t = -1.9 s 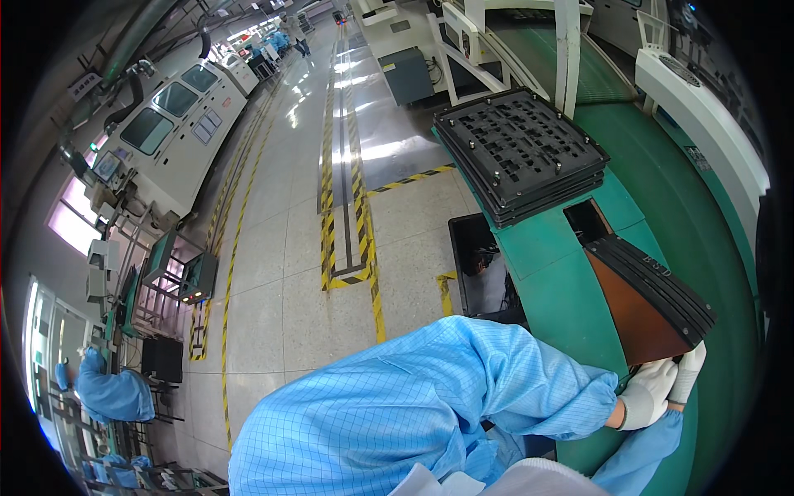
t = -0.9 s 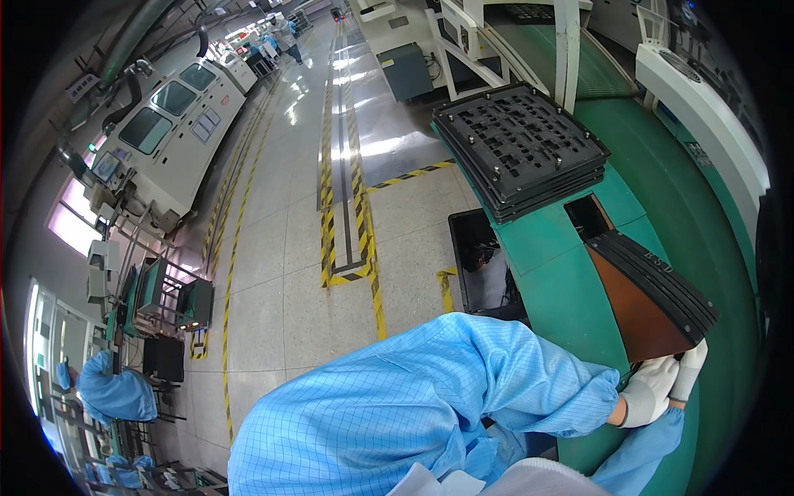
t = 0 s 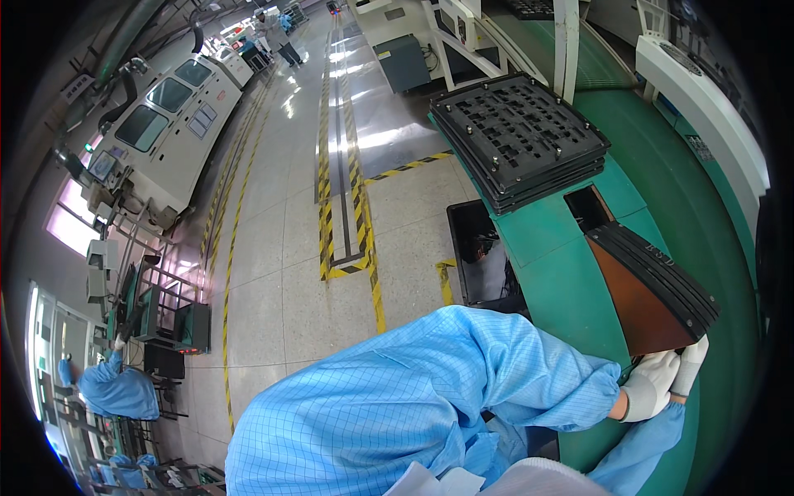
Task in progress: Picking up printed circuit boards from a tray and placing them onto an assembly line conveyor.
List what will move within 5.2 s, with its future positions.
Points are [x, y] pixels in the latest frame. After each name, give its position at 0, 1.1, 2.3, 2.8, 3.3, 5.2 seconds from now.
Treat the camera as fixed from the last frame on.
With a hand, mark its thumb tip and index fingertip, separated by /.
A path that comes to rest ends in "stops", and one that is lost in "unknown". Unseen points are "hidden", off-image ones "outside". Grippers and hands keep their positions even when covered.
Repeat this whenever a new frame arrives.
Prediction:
left hand: [666, 393]/[672, 368] [663, 387]/[668, 368] [661, 387]/[667, 365] [663, 387]/[668, 366] [664, 390]/[670, 365] [683, 379]/[680, 373]

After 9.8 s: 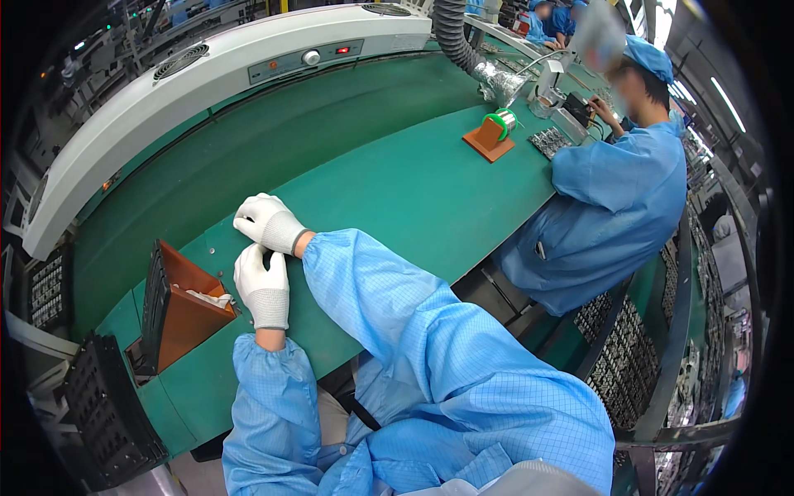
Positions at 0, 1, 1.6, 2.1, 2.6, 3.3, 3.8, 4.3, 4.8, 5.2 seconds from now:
black PCB carrier tray: [47, 291] [47, 291] [47, 291] [47, 291] [47, 291] [42, 279] [102, 257] [83, 250] [69, 377] [89, 413]
printed circuit board panel: [47, 291] [47, 291] [47, 291] [47, 291] [47, 291] [42, 283] [102, 259] [83, 302] [64, 396] [91, 418]
left hand: [275, 253]/[266, 249] [275, 252]/[266, 248] [275, 253]/[265, 248] [277, 253]/[269, 250] [230, 317]/[230, 287] [88, 338]/[95, 345] [109, 265]/[114, 264] [60, 259]/[65, 263] unknown
right hand: [236, 223]/[241, 224] [237, 222]/[241, 223] [236, 224]/[239, 224] [235, 226]/[238, 225] [248, 218]/[251, 218] [247, 216]/[249, 217] [277, 206]/[280, 209] [253, 212]/[256, 214] stops

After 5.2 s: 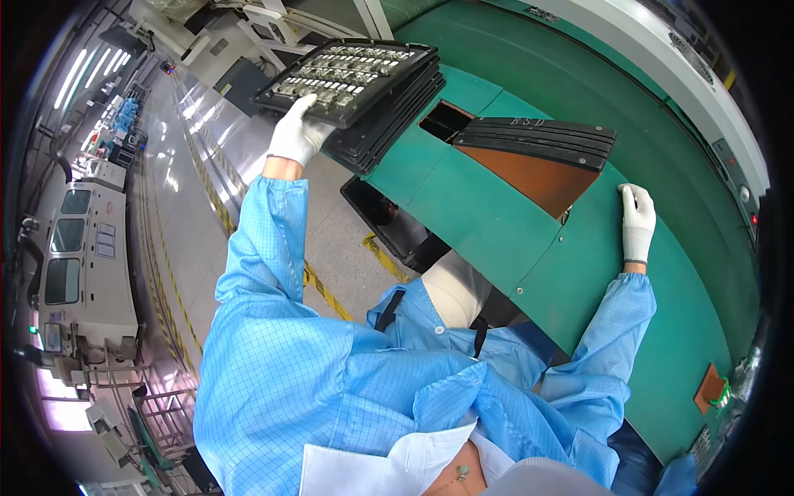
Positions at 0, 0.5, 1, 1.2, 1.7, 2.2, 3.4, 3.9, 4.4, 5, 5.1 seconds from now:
left hand: [311, 95]/[318, 90] [308, 115]/[311, 139] [364, 146]/[337, 115] [363, 147]/[338, 117] [317, 130]/[306, 110] [280, 105]/[270, 102] [299, 74]/[296, 65] [348, 45]/[356, 35] [337, 36]/[337, 35] [383, 46]/[381, 36] [377, 44]/[374, 33]

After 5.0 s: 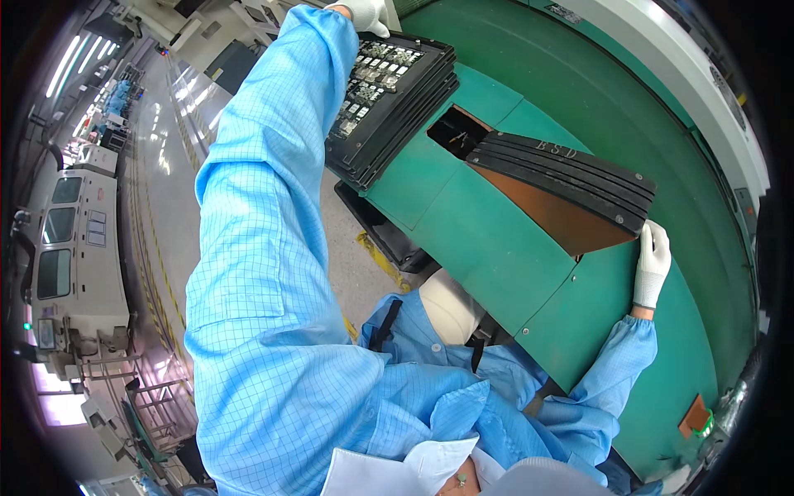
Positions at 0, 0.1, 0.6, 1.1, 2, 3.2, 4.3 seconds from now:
printed circuit board panel: [361, 93] [361, 93] [361, 93] [361, 93] [361, 93] [335, 98] [325, 68]
left hand: [384, 38]/[382, 25] [377, 36]/[374, 22] [420, 46]/[405, 34] [382, 71]/[384, 55] [312, 107]/[313, 91] [335, 120]/[331, 108] [320, 85]/[315, 63]
right hand: [647, 227]/[642, 225] [645, 224]/[641, 222] [645, 223]/[641, 220] [646, 221]/[642, 217] [645, 221]/[642, 216] [655, 224]/[650, 218] [364, 77]/[356, 67]

